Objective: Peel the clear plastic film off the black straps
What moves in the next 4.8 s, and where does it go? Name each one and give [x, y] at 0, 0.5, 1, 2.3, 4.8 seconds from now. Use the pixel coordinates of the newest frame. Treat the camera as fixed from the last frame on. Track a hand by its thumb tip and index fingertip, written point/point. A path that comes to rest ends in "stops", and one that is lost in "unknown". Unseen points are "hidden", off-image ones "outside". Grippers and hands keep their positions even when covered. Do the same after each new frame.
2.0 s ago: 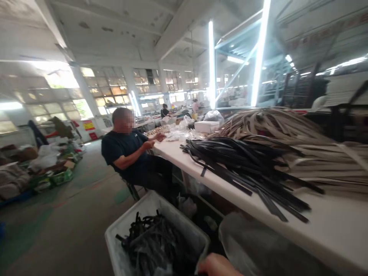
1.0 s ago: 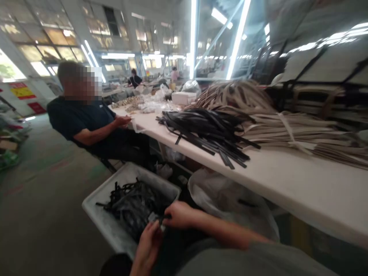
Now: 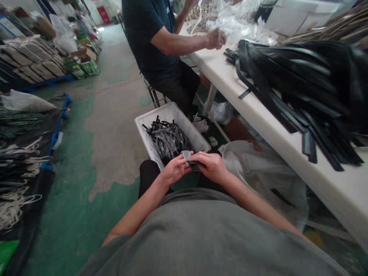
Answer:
black strap: [193, 159] [181, 172] [192, 163] [162, 132] hidden
clear plastic sleeve: [186, 156] [177, 165] [193, 174] [164, 136] hidden
left hand: [186, 158]/[191, 153] [159, 129]/[161, 128] [189, 161]/[190, 164] [155, 125]/[151, 125] [149, 170]/[149, 163]
right hand: [193, 164]/[188, 163] [206, 185]/[208, 190] [192, 138]/[189, 139] [203, 165]/[199, 157] [260, 184]/[258, 190]

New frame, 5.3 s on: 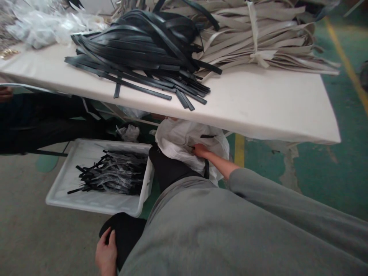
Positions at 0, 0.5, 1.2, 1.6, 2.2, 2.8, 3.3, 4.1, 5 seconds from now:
black strap: [206, 167] [209, 161] [204, 158] [206, 159] [185, 151] [122, 184] [124, 191] [127, 196] [131, 190]
clear plastic sleeve: hidden [186, 139] [181, 149] [171, 156] [101, 205] [125, 199] [106, 206] [114, 202] [111, 195]
left hand: [113, 230]/[111, 230] [147, 180]/[149, 176] [181, 161]/[181, 162] [159, 158]/[159, 162] [102, 204]/[102, 204] [136, 201]/[139, 196] [104, 199]/[108, 194] [96, 197]/[102, 196] [118, 190]/[120, 192]
right hand: [190, 148]/[191, 147] [190, 138]/[193, 139] [187, 140]/[191, 142] [191, 144]/[193, 146] [175, 154]/[177, 158] [117, 196]/[120, 193] [127, 210]/[132, 205] [141, 197]/[149, 196] [135, 191]/[140, 193]

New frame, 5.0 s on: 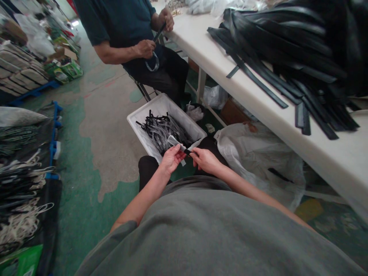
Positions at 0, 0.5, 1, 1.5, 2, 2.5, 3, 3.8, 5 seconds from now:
black strap: [187, 152] [187, 147] [189, 149] [191, 149] [191, 149] [194, 157] [179, 159] [197, 157] [174, 137]
clear plastic sleeve: [174, 143] [163, 134] [171, 142] [180, 142] [177, 142] [185, 144] [175, 154] [199, 167] [173, 137]
left hand: [180, 145]/[179, 147] [180, 144]/[176, 147] [178, 143]/[173, 147] [185, 146]/[182, 148] [185, 145]/[182, 146] [187, 149]/[185, 147] [152, 118]/[154, 118] [191, 153]/[196, 145] [153, 116]/[153, 113]
right hand: [190, 155]/[190, 160] [191, 152]/[185, 140] [197, 152]/[189, 141] [195, 152]/[189, 143] [195, 150]/[188, 142] [196, 154]/[184, 151] [202, 177]/[203, 183] [195, 138]/[189, 140] [270, 171]/[266, 175]

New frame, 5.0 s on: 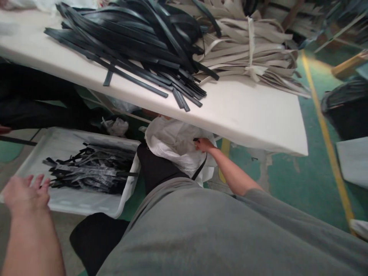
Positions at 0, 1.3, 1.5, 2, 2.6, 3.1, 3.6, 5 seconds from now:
black strap: [200, 167] [141, 174] [110, 162] [130, 160] [117, 152] [120, 205] [113, 201] [120, 191]
clear plastic sleeve: hidden [130, 183] [110, 177] [86, 181] [93, 183] [94, 208] [98, 201] [102, 200]
left hand: [36, 175]/[33, 171] [115, 184]/[140, 172] [120, 185]/[126, 174] [85, 232]/[92, 223] [110, 214]/[112, 213] [92, 201]/[94, 207] [95, 195]/[108, 197] [104, 194]/[104, 194]
right hand: [194, 142]/[194, 146] [128, 184]/[131, 183] [96, 171]/[106, 171] [78, 138]/[91, 140] [101, 147]/[104, 147] [114, 217]/[123, 222] [104, 217]/[110, 225] [125, 198]/[113, 189]

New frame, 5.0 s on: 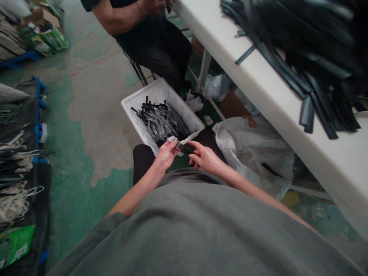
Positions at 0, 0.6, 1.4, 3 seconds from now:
black strap: [187, 148] [182, 140] [187, 141] [173, 148]
clear plastic sleeve: [174, 143] [164, 139] [167, 137] [168, 143]
left hand: [179, 141]/[176, 141] [176, 141]/[173, 144] [175, 139]/[172, 142] [139, 107]/[145, 104]
right hand: [187, 155]/[183, 143] [188, 148]/[183, 132] [193, 144]/[187, 129] [207, 168]/[207, 174]

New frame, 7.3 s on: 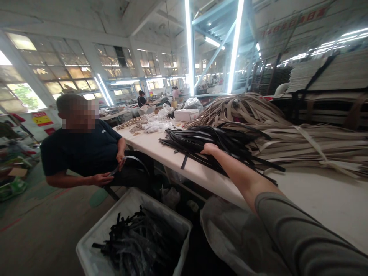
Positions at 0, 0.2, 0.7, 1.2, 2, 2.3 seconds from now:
bunch of black straps: [216, 147] [217, 145] [245, 138] [257, 196] [190, 207] [165, 240]
right hand: [201, 153]/[205, 150] [205, 146]/[207, 147] [231, 137]/[231, 135] [272, 216]/[268, 210] unknown

